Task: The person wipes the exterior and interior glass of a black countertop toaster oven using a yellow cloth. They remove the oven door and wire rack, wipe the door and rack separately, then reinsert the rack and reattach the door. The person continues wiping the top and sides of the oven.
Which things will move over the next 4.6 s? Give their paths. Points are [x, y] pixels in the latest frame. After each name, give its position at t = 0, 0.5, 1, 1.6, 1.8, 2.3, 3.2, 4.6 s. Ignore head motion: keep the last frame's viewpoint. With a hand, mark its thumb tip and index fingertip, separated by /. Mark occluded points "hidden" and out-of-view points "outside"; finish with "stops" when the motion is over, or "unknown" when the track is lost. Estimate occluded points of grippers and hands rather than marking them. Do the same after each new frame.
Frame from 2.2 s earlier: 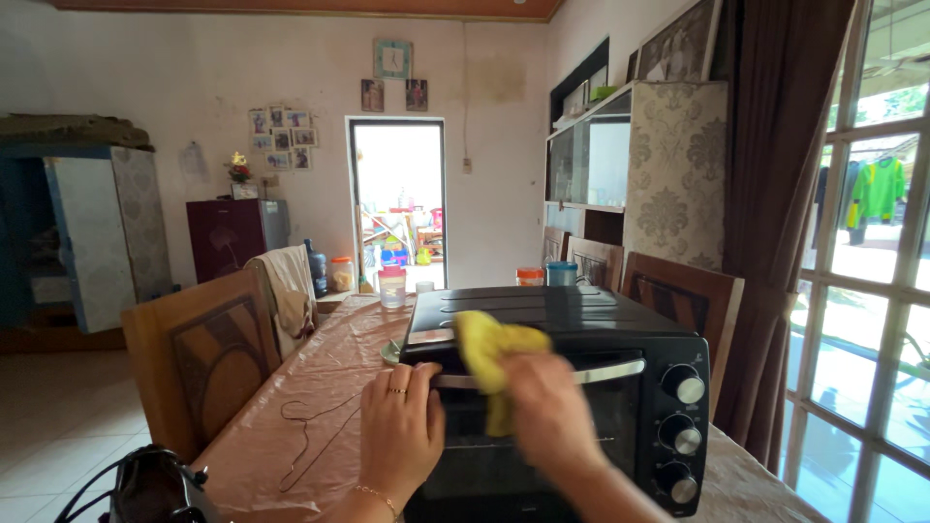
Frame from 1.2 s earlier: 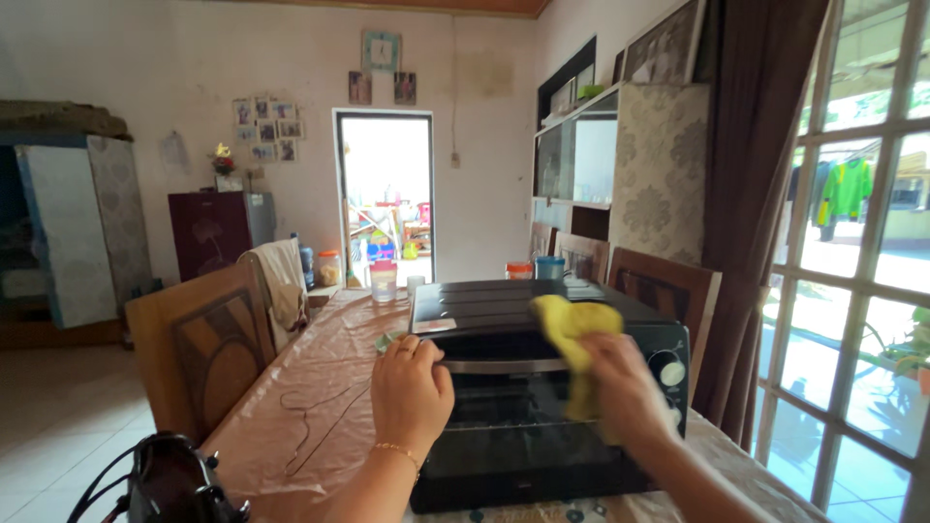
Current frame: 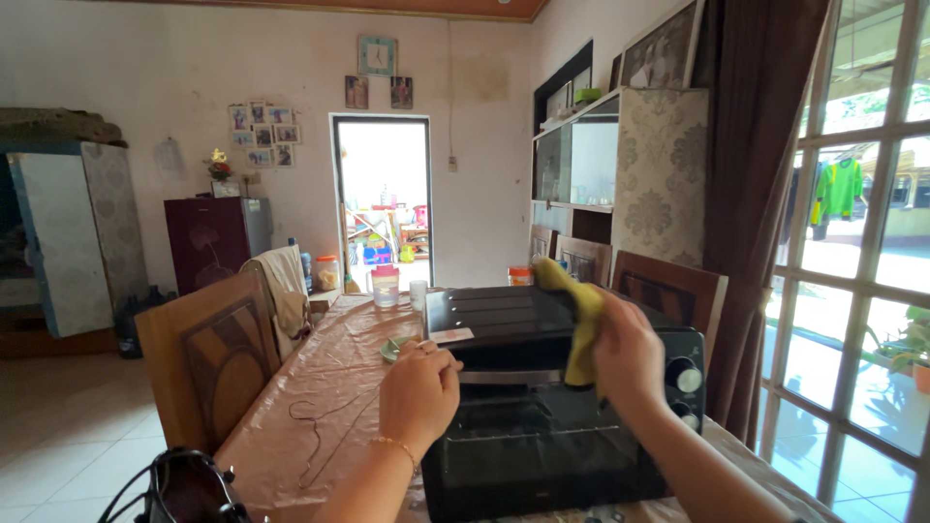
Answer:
yellow cloth: [580, 320] [454, 336] [624, 316] [596, 300] [590, 310] [582, 309] [581, 290] [572, 284]
left hand: [447, 365]/[454, 374] [452, 366]/[446, 377] [484, 339]/[482, 343] [537, 324]/[521, 310] [540, 323]/[522, 310] [540, 322]/[519, 306] stops
right hand: [610, 331]/[601, 296] [445, 338]/[442, 334] [613, 312]/[606, 300] [587, 302]/[578, 283] [595, 315]/[579, 298] [590, 314]/[578, 309] [601, 291]/[584, 286] [577, 280]/[565, 273]

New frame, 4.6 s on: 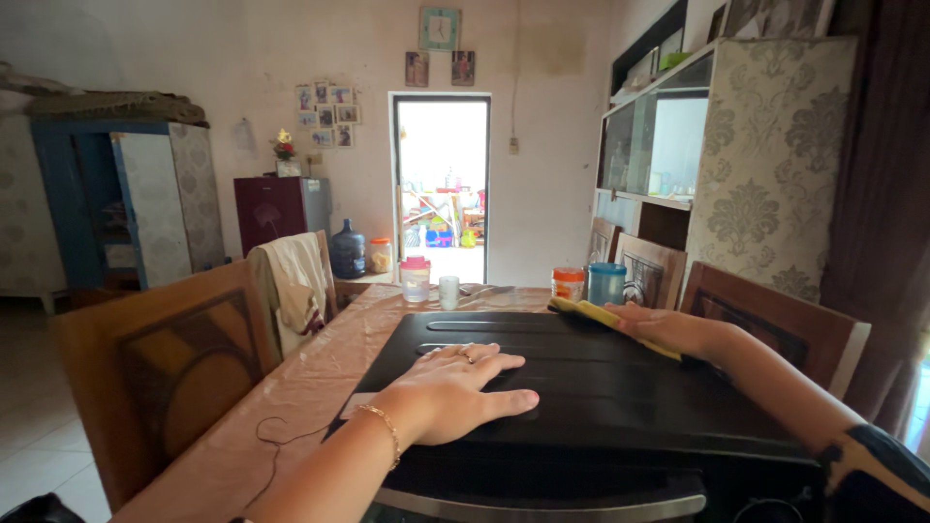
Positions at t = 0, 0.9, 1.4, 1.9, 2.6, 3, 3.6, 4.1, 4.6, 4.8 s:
yellow cloth: [607, 321] [584, 336] [595, 344] [594, 347] [611, 334] [624, 381] [637, 368] [515, 378] [447, 384] [454, 421]
left hand: [531, 399]/[516, 360] [528, 400]/[515, 360] [527, 399]/[513, 358] [527, 399]/[513, 358] [494, 372]/[511, 358] [485, 366]/[497, 362] [452, 376]/[454, 361] [439, 347]/[440, 335] [384, 319]/[410, 299] [403, 332]/[415, 324]
right hand: [612, 320]/[602, 303] [617, 344]/[590, 324] [628, 353]/[603, 332] [629, 359]/[599, 333] [632, 348]/[610, 328] [667, 393]/[629, 363] [652, 384]/[636, 348] [520, 396]/[516, 370] [422, 391]/[425, 391] [419, 427]/[391, 397]

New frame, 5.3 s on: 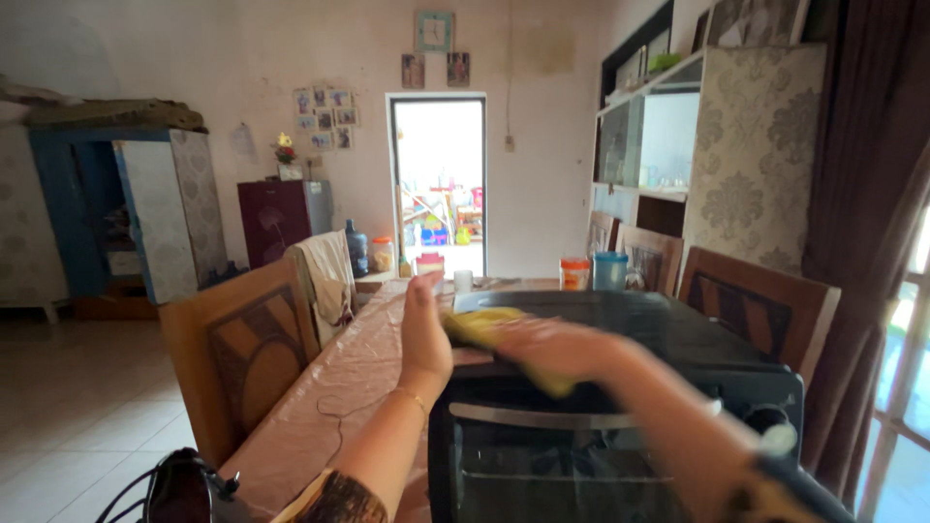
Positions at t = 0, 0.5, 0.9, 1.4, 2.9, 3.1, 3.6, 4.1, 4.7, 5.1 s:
yellow cloth: [501, 338] [534, 330] [578, 328] [545, 300] [566, 294] [541, 297] [538, 292] [498, 295] [452, 307] [438, 329]
left hand: [420, 284]/[444, 274] [467, 299]/[462, 302] [507, 314]/[481, 316] [499, 324]/[486, 304] [502, 367]/[511, 312] [496, 357]/[508, 302] [498, 343]/[505, 292] [516, 325]/[497, 289] [500, 299]/[456, 304] [493, 308]/[461, 294]
right hand: [512, 356]/[491, 345] [538, 340]/[520, 329] [598, 339]/[581, 329] [547, 307]/[540, 291] [563, 303]/[560, 285] [538, 305]/[540, 302] [546, 294]/[542, 284] [496, 298]/[495, 291] [480, 328]/[455, 307] [465, 335]/[444, 313]

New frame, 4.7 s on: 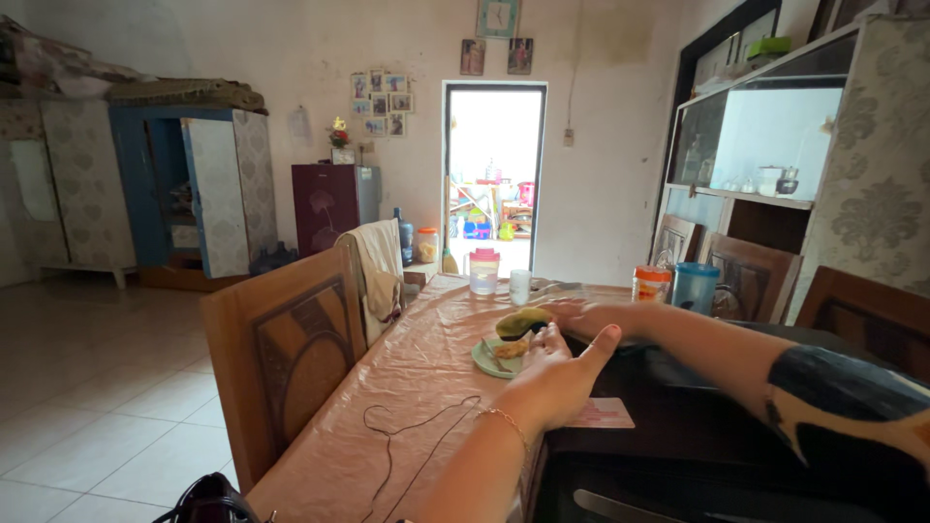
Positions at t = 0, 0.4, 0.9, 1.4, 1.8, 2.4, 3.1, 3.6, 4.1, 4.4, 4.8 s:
yellow cloth: [529, 321] [515, 349] [609, 425] [690, 384] [681, 394] [643, 376] [609, 389] [711, 378] [686, 395] [649, 342] [643, 314]
left hand: [617, 328]/[542, 322] [599, 337]/[549, 311] [545, 319]/[546, 332] [632, 366]/[559, 343] [646, 396]/[547, 339] [607, 356]/[578, 334] [575, 322]/[568, 333] [635, 359]/[586, 343] [632, 334]/[573, 336] [633, 383]/[597, 330] [633, 343]/[559, 329]
right hand: [563, 351]/[532, 322] [550, 360]/[521, 329] [565, 410]/[530, 376] [692, 397]/[676, 363] [720, 437]/[688, 392] [638, 414]/[615, 382] [606, 417]/[576, 379] [713, 386]/[687, 349] [701, 403]/[664, 363] [666, 357]/[642, 328] [644, 318]/[638, 300]

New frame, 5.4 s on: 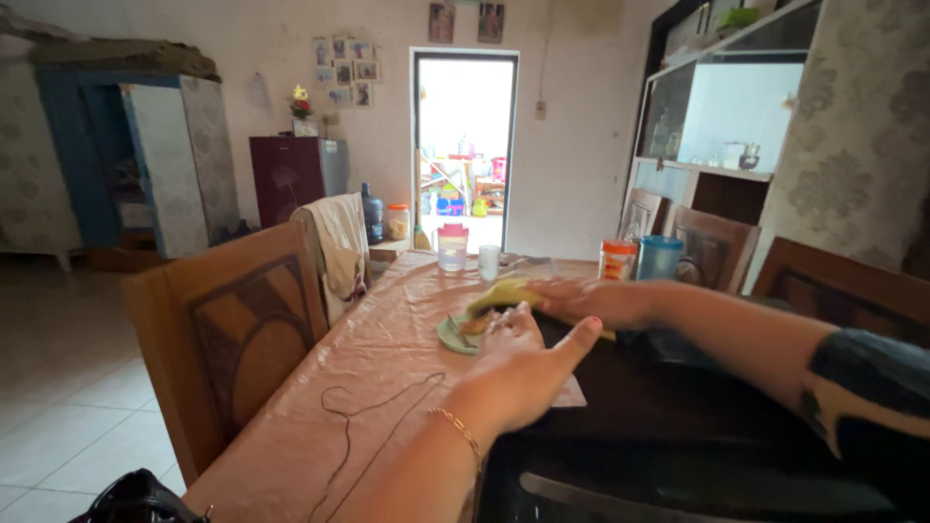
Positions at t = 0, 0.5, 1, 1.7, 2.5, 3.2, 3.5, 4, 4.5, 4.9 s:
yellow cloth: [516, 299] [722, 300] [762, 303] [632, 348] [665, 394] outside outside outside outside outside
left hand: [595, 326]/[511, 304] [598, 337]/[527, 321] [597, 346]/[526, 317] [588, 337]/[558, 369] [623, 416]/[596, 386] outside/[895, 422] outside/[909, 412] outside/[920, 428] outside outside
right hand: [547, 305]/[529, 287] [715, 299]/[698, 289] [750, 294]/[745, 296] [662, 398]/[639, 363] [678, 458]/[683, 406] outside outside outside outside/[923, 436] outside/[898, 438]

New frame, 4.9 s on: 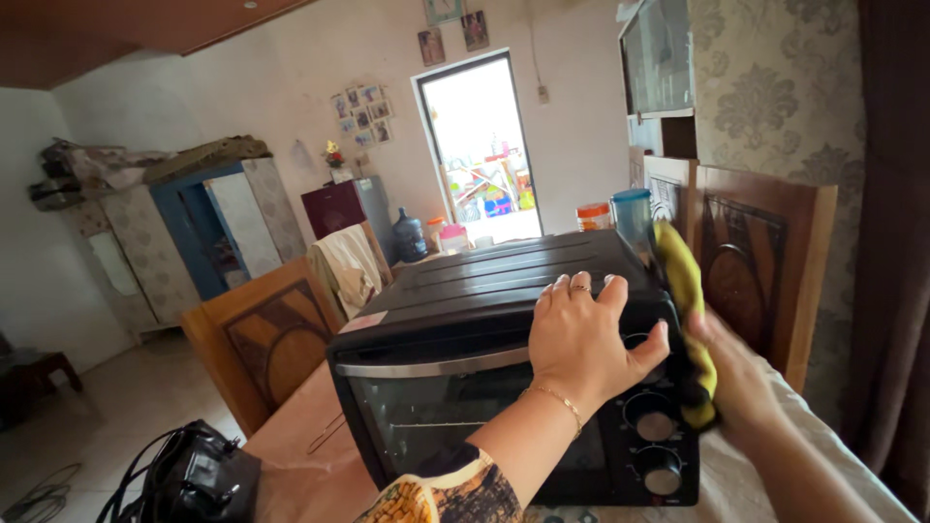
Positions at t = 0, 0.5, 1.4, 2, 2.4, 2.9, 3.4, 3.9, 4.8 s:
yellow cloth: [687, 317] [689, 334] [675, 325] [669, 282] [650, 265] [669, 311] [700, 423] [586, 298] [372, 335]
left hand: [661, 327]/[613, 284] [656, 328]/[611, 287] [657, 327]/[612, 281] [659, 326]/[611, 284] [658, 326]/[612, 278] [656, 318]/[609, 276] [651, 326]/[605, 288] [546, 278]/[545, 283] [343, 321]/[365, 331]
right hand: [703, 323]/[674, 319] [696, 334]/[669, 331] [672, 316]/[652, 313] [679, 291]/[656, 286] [663, 283]/[648, 294] [664, 311]/[646, 329] [705, 386]/[677, 391] [583, 301]/[582, 296] [373, 389]/[350, 354]

